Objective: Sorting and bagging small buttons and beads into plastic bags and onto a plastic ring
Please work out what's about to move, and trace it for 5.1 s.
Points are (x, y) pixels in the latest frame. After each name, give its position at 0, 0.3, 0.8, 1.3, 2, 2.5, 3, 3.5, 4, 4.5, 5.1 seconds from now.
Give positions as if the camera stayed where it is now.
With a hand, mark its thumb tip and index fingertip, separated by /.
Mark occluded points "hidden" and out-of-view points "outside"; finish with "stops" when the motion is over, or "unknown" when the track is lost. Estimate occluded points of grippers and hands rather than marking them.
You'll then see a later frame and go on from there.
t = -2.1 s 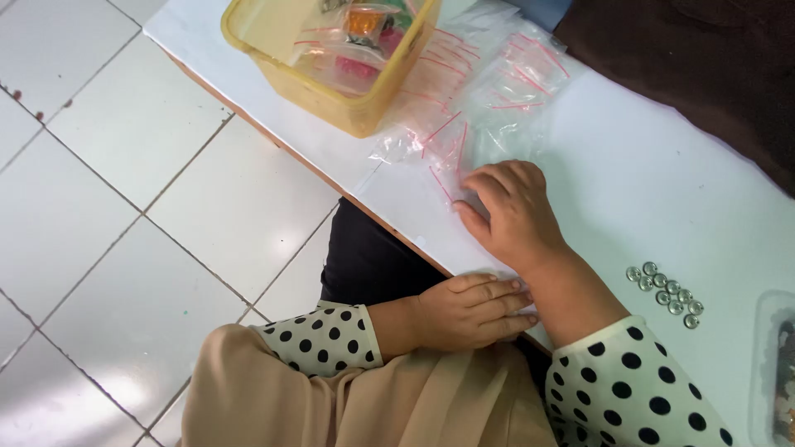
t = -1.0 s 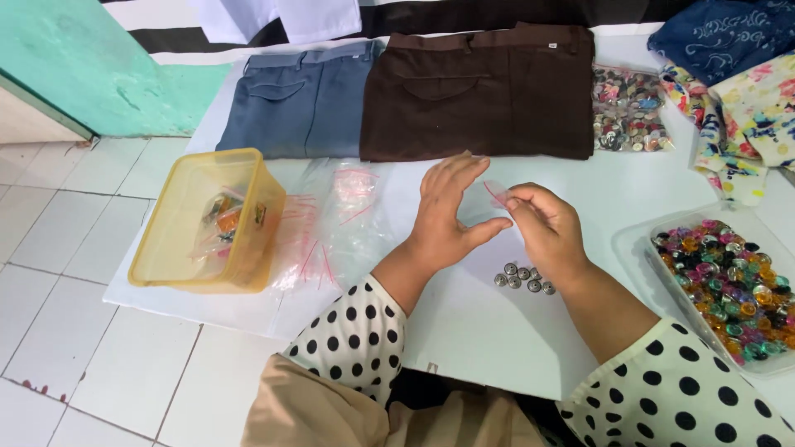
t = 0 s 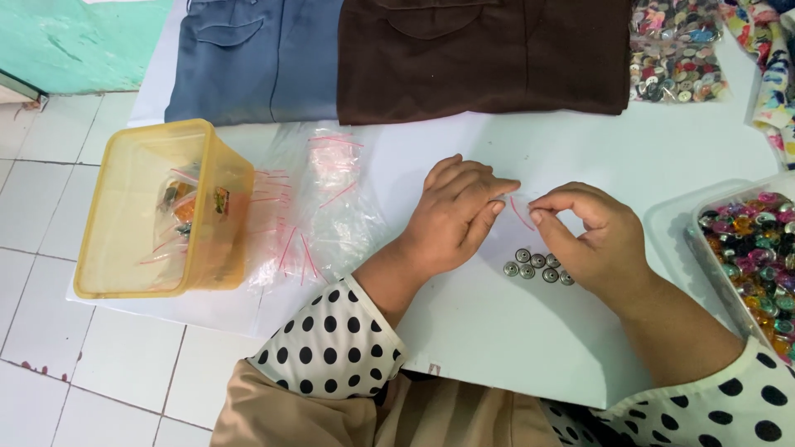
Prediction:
small clear zip bag with red seal: (519, 211) (536, 208) (532, 212) (519, 217) (516, 216) (516, 221) (499, 198) (511, 216) (537, 250) (519, 228) (523, 229)
left hand: (499, 202)/(514, 187) (544, 240)/(527, 169) (546, 229)/(535, 168) (530, 224)/(526, 180) (533, 235)/(526, 184) (533, 253)/(530, 191) (519, 224)/(512, 169) (528, 246)/(525, 186) (550, 285)/(560, 223) (533, 262)/(534, 198) (537, 267)/(544, 201)
right hand: (538, 211)/(535, 208) (550, 204)/(545, 207) (547, 205)/(542, 204) (540, 206)/(537, 210) (572, 250)/(570, 248) (595, 250)/(584, 246) (579, 271)/(583, 245) (595, 277)/(606, 289) (568, 242)/(574, 223) (573, 260)/(579, 267) (576, 232)/(579, 220)

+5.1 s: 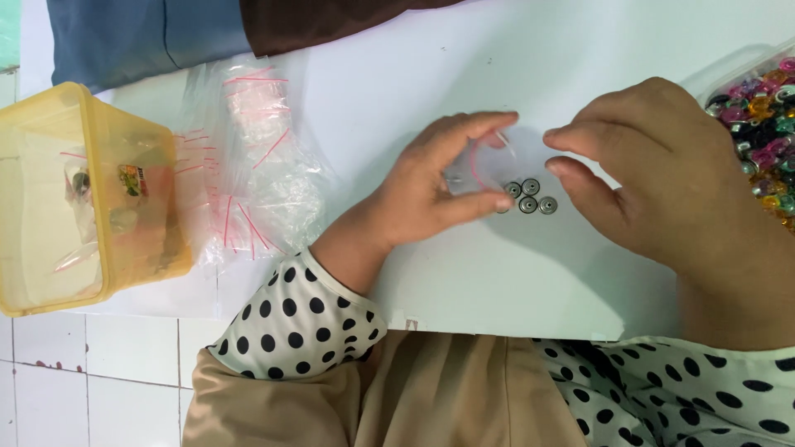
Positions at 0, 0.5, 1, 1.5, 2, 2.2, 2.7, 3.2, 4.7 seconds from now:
small clear zip bag with red seal: (488, 161) (473, 159) (474, 158) (469, 156) (490, 180) (437, 126) (487, 169) (451, 132) (454, 135)
round silver button: (528, 204) (528, 204) (528, 204) (528, 204) (528, 204) (525, 205) (537, 168) hidden hidden
left hand: (511, 205)/(511, 119) (490, 196)/(489, 121) (499, 201)/(500, 119) (494, 195)/(490, 115) (510, 220)/(518, 143) (468, 154)/(446, 77) (505, 208)/(508, 130) (481, 165)/(465, 88) (478, 167)/(469, 98)
right hand: (554, 154)/(557, 138) (561, 197)/(571, 210) (553, 161)/(547, 150) (541, 177)/(560, 187) (541, 169)/(547, 155) (529, 213)/(543, 205) (549, 168)/(556, 164) (517, 190)/(518, 185) (508, 175)/(504, 187)

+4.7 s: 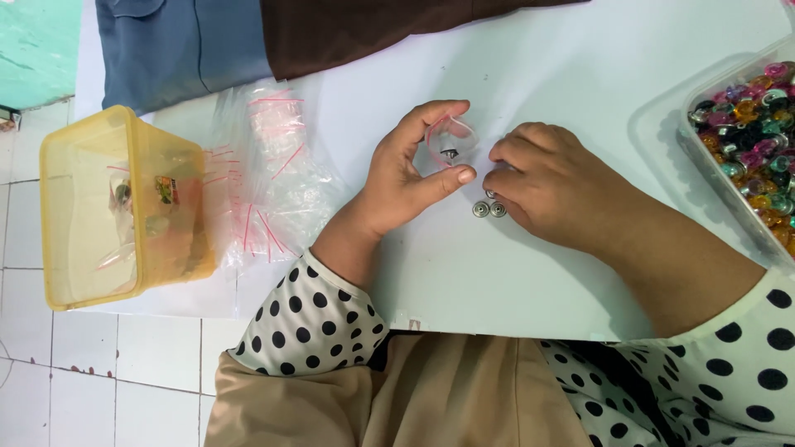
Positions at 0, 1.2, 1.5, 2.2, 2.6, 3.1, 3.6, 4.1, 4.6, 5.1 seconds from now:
small clear zip bag with red seal: (448, 143) (435, 142) (474, 177) (423, 147) (475, 171) (460, 151) (504, 135) (492, 121) (500, 137) (491, 118)
round silver button: (498, 209) (505, 210) (515, 180) hidden hidden hidden hidden hidden hidden hidden
round silver button: (481, 209) (481, 209) (491, 202) (523, 181) (551, 162) hidden hidden hidden hidden hidden
left hand: (471, 171)/(462, 109) (460, 168)/(450, 111) (500, 210)/(494, 144) (426, 151)/(448, 98) (506, 211)/(501, 130) (492, 175)/(465, 125) (494, 175)/(495, 140) (495, 173)/(491, 133) (501, 177)/(501, 133) (502, 180)/(495, 117)
right hand: (504, 181)/(500, 192) (511, 203)/(517, 209) (533, 183)/(530, 177) (500, 208)/(497, 225) (561, 185)/(556, 176) (474, 197)/(492, 171) (521, 162)/(522, 153) (520, 169)/(521, 134) (525, 160)/(529, 135) (517, 163)/(524, 125)

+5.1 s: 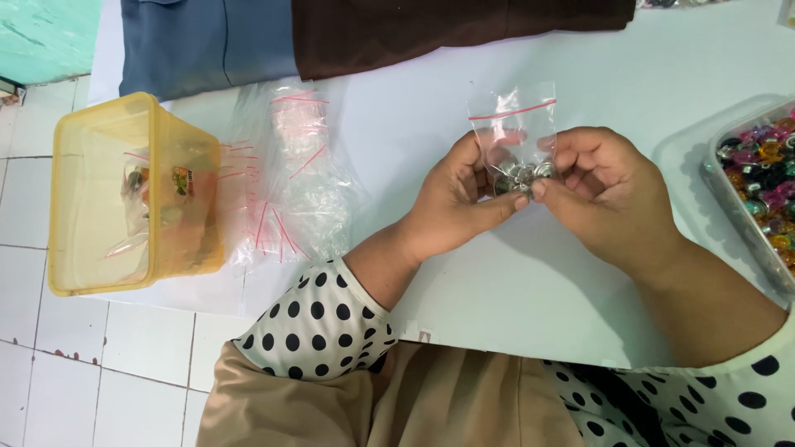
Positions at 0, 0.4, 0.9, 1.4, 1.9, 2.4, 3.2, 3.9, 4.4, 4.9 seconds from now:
small clear zip bag with red seal: (515, 140) (511, 147) (523, 140) (527, 148) (515, 144) (523, 137) (512, 204) (515, 211) stops
left hand: (522, 202)/(520, 141) (519, 198)/(514, 137) (520, 197)/(521, 155) (515, 190)/(518, 161) (506, 172)/(507, 142) (518, 188)/(515, 138) (467, 181)/(519, 183) (478, 176)/(509, 170) (491, 184)/(516, 201) (478, 178)/(501, 192)
right hand: (537, 186)/(546, 150) (536, 187)/(545, 142) (540, 188)/(553, 131) (540, 189)/(544, 145) (531, 198)/(531, 139) (540, 184)/(545, 135) (558, 167)/(529, 182) (565, 162)/(533, 171) (551, 171)/(530, 180) (523, 187)/(516, 177)

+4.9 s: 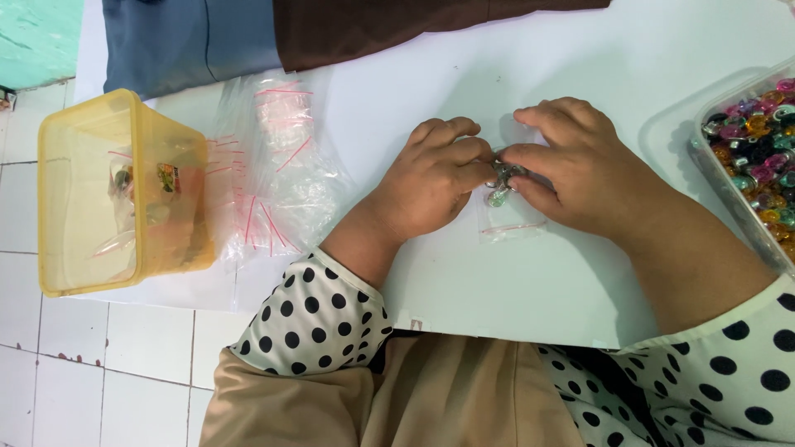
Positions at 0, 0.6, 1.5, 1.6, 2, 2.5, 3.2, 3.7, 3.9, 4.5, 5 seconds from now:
small clear zip bag with red seal: (509, 199) (509, 198) (505, 198) (506, 199) (502, 191) (493, 187) (475, 345) (259, 335) (53, 235) (92, 233) hidden
left hand: (470, 164)/(493, 177) (477, 190)/(503, 201) (477, 238)/(482, 221) (475, 237)/(481, 223) (477, 246)/(477, 228) (481, 262)/(482, 240) (426, 425)/(430, 421) (118, 444)/(118, 438) outside (333, 373)/(337, 352) (559, 311)/(586, 311)
right hand: (515, 172)/(508, 162) (519, 184)/(519, 168) (501, 228)/(498, 155) (504, 235)/(496, 150) (521, 221)/(516, 131) (529, 217)/(528, 193) (523, 383)/(509, 380) (236, 343)/(253, 349) (26, 247)/(16, 257) (324, 319)/(324, 313) (606, 267)/(602, 250)

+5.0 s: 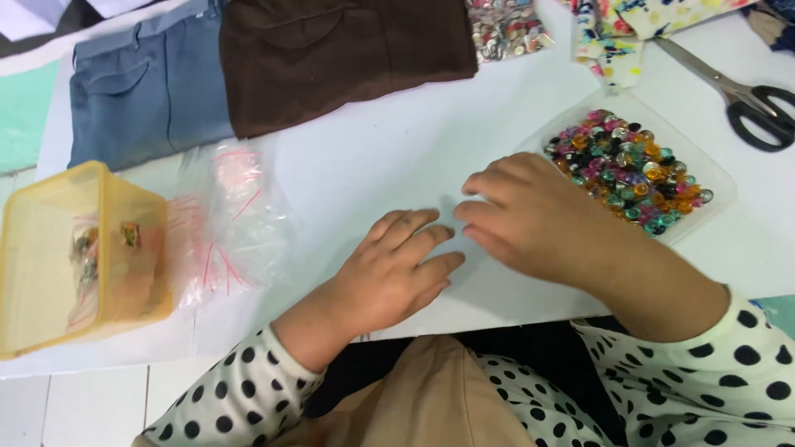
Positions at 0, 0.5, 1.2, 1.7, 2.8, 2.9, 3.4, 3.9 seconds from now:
clear tub of colorful buttons: (627, 171) (606, 181) (593, 194) (595, 195) (603, 217) (603, 213) (593, 208) (596, 209)
left hand: (444, 266)/(457, 259) (554, 230)/(573, 181) (535, 230)/(538, 176) (531, 215)/(538, 148) (523, 202)/(524, 140) (524, 200)/(524, 136) (522, 200)/(519, 136) (529, 212)/(525, 140)
right hand: (468, 227)/(462, 216) (672, 191)/(678, 150) (649, 208)/(690, 170) (529, 201)/(529, 174) (548, 180)/(540, 169) (563, 198)/(551, 184) (525, 169)/(528, 157) (593, 202)/(574, 194)

